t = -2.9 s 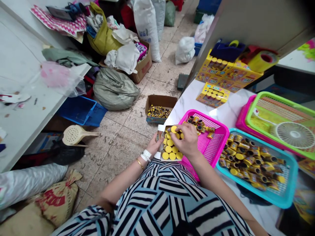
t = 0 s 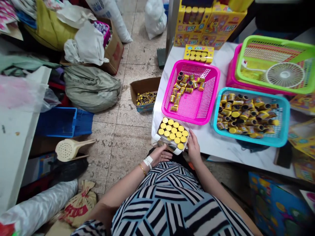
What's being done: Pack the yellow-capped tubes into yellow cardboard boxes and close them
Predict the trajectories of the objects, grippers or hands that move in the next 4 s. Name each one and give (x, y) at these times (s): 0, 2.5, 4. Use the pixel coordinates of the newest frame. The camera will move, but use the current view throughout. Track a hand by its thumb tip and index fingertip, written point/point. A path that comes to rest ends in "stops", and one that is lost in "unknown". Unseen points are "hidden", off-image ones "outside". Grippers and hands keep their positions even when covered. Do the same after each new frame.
left hand: (167, 145)/(171, 150) (163, 129)/(163, 120) (164, 122)/(167, 123)

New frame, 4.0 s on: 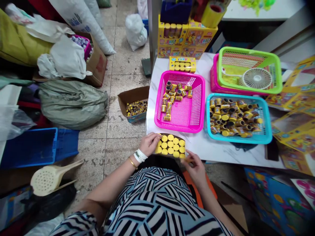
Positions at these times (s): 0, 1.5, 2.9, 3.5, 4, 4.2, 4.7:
yellow cardboard box filled with tubes: (170, 146) (171, 144) (174, 144) (176, 144) stops
left hand: (159, 137)/(162, 137) (168, 143)/(168, 132) (166, 148)/(168, 136) (177, 147)/(174, 135) (175, 147)/(172, 135) stops
right hand: (185, 160)/(186, 154) (179, 147)/(183, 134) (180, 147)/(181, 139) (180, 148)/(181, 136) (180, 150)/(183, 136) (181, 149)/(185, 137) (181, 148)/(183, 140)

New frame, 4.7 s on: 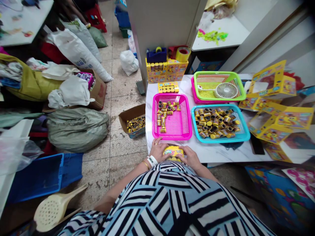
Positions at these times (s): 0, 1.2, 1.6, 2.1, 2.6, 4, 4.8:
left hand: (171, 155)/(169, 146) (170, 154)/(168, 153) (168, 154)/(168, 152) (162, 149)/(163, 146) (161, 151)/(158, 146) (163, 153)/(162, 146) (168, 151)/(168, 147)
right hand: (178, 155)/(179, 148) (178, 153)/(178, 151) (179, 154)/(180, 152) (181, 153)/(180, 150) (179, 149)/(179, 146) (171, 150)/(172, 146) (171, 154)/(169, 145)

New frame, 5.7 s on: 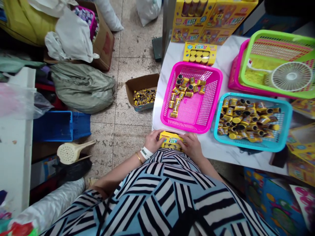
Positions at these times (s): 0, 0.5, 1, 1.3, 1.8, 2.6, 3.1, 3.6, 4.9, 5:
yellow cardboard box filled with tubes: (170, 141) (171, 141) (171, 142) (170, 141) (171, 142) (172, 143) (173, 144) (171, 143) (177, 144) (176, 142)
left hand: (165, 138)/(164, 132) (167, 140)/(167, 132) (167, 136)/(165, 133) (168, 137)/(166, 133) (169, 136)/(166, 132) (165, 137)/(166, 132) (168, 136)/(167, 134) (164, 136)/(163, 132) (171, 133)/(171, 133) (171, 132)/(170, 132)
right hand: (179, 141)/(179, 136) (178, 140)/(178, 136) (179, 141)/(178, 137) (178, 141)/(178, 135) (176, 141)/(178, 137) (178, 137)/(178, 136) (180, 138)/(179, 138) (179, 137)/(178, 137) (191, 136)/(187, 137) (198, 137)/(191, 136)

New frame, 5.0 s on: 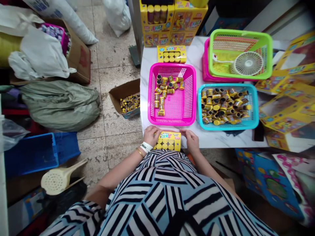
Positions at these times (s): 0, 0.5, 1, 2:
yellow cardboard box filled with tubes: (168, 141) (161, 144) (165, 140) (170, 42)
left hand: (161, 132)/(161, 132) (159, 131)/(159, 134) (137, 114)/(137, 115) (141, 112)/(142, 117)
right hand: (187, 131)/(181, 132) (164, 152)/(165, 133) (170, 142)/(166, 132) (177, 54)/(169, 20)

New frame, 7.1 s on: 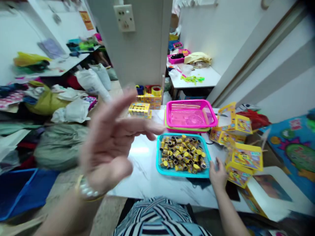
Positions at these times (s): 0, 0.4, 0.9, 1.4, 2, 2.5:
empty yellow cardboard box: (246, 157) (246, 157) (242, 155) (243, 143) (151, 161) (144, 168)
blue basket of tubes: (183, 155) (183, 156) (167, 162) (169, 164) stops
right hand: (212, 164)/(214, 158) (224, 177)/(225, 169) (236, 156)/(253, 146) (246, 172)/(246, 169) (163, 168)/(172, 151) (157, 175)/(160, 158)

